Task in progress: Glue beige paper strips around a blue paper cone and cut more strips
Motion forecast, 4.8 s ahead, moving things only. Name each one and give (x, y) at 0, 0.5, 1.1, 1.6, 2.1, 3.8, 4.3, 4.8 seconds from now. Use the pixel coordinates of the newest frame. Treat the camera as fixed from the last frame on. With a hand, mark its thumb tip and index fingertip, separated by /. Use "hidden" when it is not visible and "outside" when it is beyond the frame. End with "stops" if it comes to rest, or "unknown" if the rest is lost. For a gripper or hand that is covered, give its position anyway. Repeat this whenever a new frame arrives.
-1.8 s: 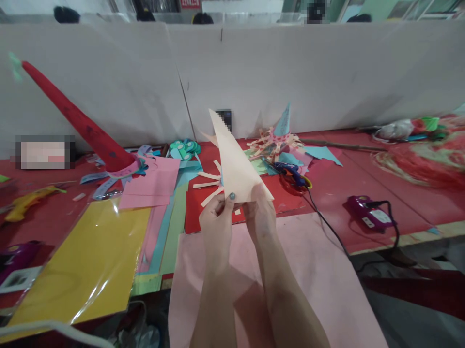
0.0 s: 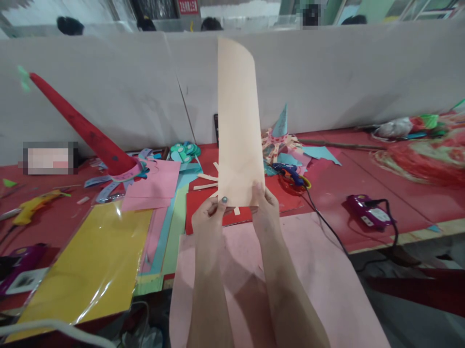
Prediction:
beige paper sheet: (240, 130) (247, 120) (247, 131) (242, 167) (254, 170) (234, 182) (259, 172) (237, 174)
left hand: (228, 196)/(227, 199) (207, 194)/(208, 194) (215, 193)/(217, 198) (225, 191)/(225, 190) (243, 195)/(247, 198) unknown
right hand: (257, 182)/(248, 180) (242, 189)/(236, 182) (242, 188)/(238, 180) (250, 184)/(240, 181) (271, 183)/(256, 179) (261, 182)/(264, 190) (266, 190)/(267, 181) (262, 193)/(252, 193)

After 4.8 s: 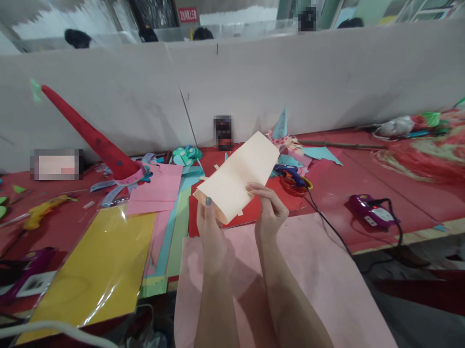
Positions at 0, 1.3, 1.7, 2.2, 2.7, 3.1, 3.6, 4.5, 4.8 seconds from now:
beige paper sheet: (238, 176) (233, 190) (247, 180) (243, 180) (258, 158) (238, 144) (243, 137) (215, 142) (233, 162)
left hand: (205, 196)/(211, 183) (229, 195)/(221, 188) (234, 199)/(230, 195) (229, 204)/(224, 192) (230, 200)/(229, 192) (222, 196)/(220, 187) (223, 198)/(219, 192) (215, 195)/(215, 194) (226, 197)/(225, 193)
right hand: (263, 194)/(253, 194) (268, 186)/(265, 179) (265, 188)/(294, 176) (246, 188)/(245, 183) (256, 188)/(254, 183) (233, 193)/(232, 188) (236, 193)/(236, 189) (234, 192)/(227, 189) (235, 192)/(236, 184)

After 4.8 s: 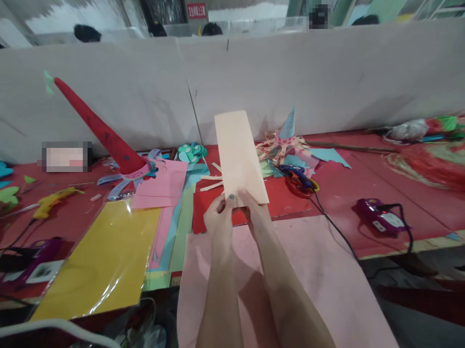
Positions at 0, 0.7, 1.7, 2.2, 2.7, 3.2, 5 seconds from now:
beige paper sheet: (240, 159) (239, 148) (231, 135) (229, 133) (229, 133) (228, 136) (237, 129)
left hand: (232, 194)/(231, 191) (235, 196)/(225, 183) (223, 192)/(224, 193) (222, 193)/(223, 195) (222, 193)/(224, 194) (221, 193)/(224, 194) (212, 194)/(221, 188)
right hand: (241, 190)/(242, 182) (243, 191)/(239, 189) (239, 192)/(239, 179) (238, 193)/(237, 180) (238, 192)/(237, 180) (237, 192)/(238, 180) (240, 192)/(241, 194)

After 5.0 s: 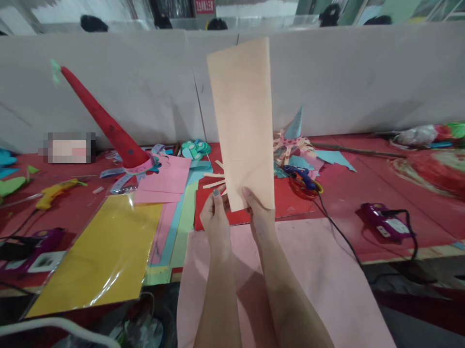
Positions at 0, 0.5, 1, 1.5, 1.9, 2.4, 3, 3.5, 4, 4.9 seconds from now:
beige paper sheet: (245, 126) (265, 134) (264, 136) (265, 133) (269, 131) (268, 130) (205, 161) (208, 165) (228, 169) (243, 170)
left hand: (217, 191)/(226, 185) (242, 192)/(240, 191) (240, 192)/(240, 191) (240, 192)/(241, 192) (234, 190)/(240, 192) (241, 192)/(242, 193) (204, 192)/(209, 190) (209, 191)/(213, 192) (220, 193)/(222, 195) (225, 195)/(229, 200)
right hand: (245, 190)/(246, 193) (253, 187)/(258, 181) (253, 188)/(257, 181) (253, 187)/(258, 180) (255, 187)/(256, 185) (254, 187)/(257, 182) (227, 201)/(229, 189) (232, 196)/(234, 184) (250, 188)/(250, 183) (244, 192)/(248, 186)

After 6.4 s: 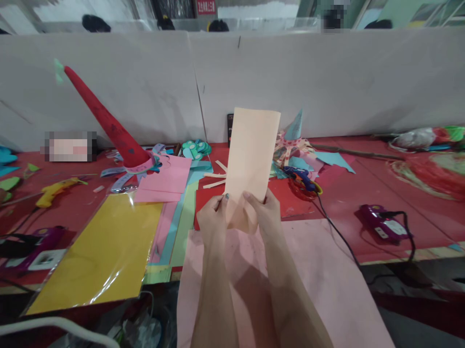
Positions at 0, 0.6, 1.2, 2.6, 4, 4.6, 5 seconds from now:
beige paper sheet: (250, 168) (251, 168) (246, 167) (283, 160) (284, 168) stops
left hand: (226, 195)/(229, 198) (227, 195)/(229, 197) (224, 194)/(227, 198) (239, 198)/(238, 199) stops
right hand: (246, 192)/(250, 187) (247, 192)/(250, 186) (240, 196)/(243, 189) (260, 185)/(265, 183) (265, 183)/(268, 183) stops

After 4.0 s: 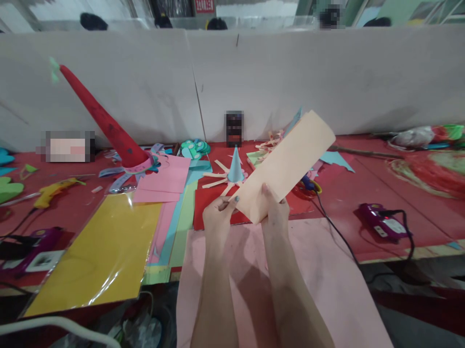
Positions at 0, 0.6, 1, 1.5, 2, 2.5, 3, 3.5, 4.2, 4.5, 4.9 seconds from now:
beige paper sheet: (283, 167) (284, 168) (283, 167) (282, 168) (283, 169) (292, 163) (283, 168) stops

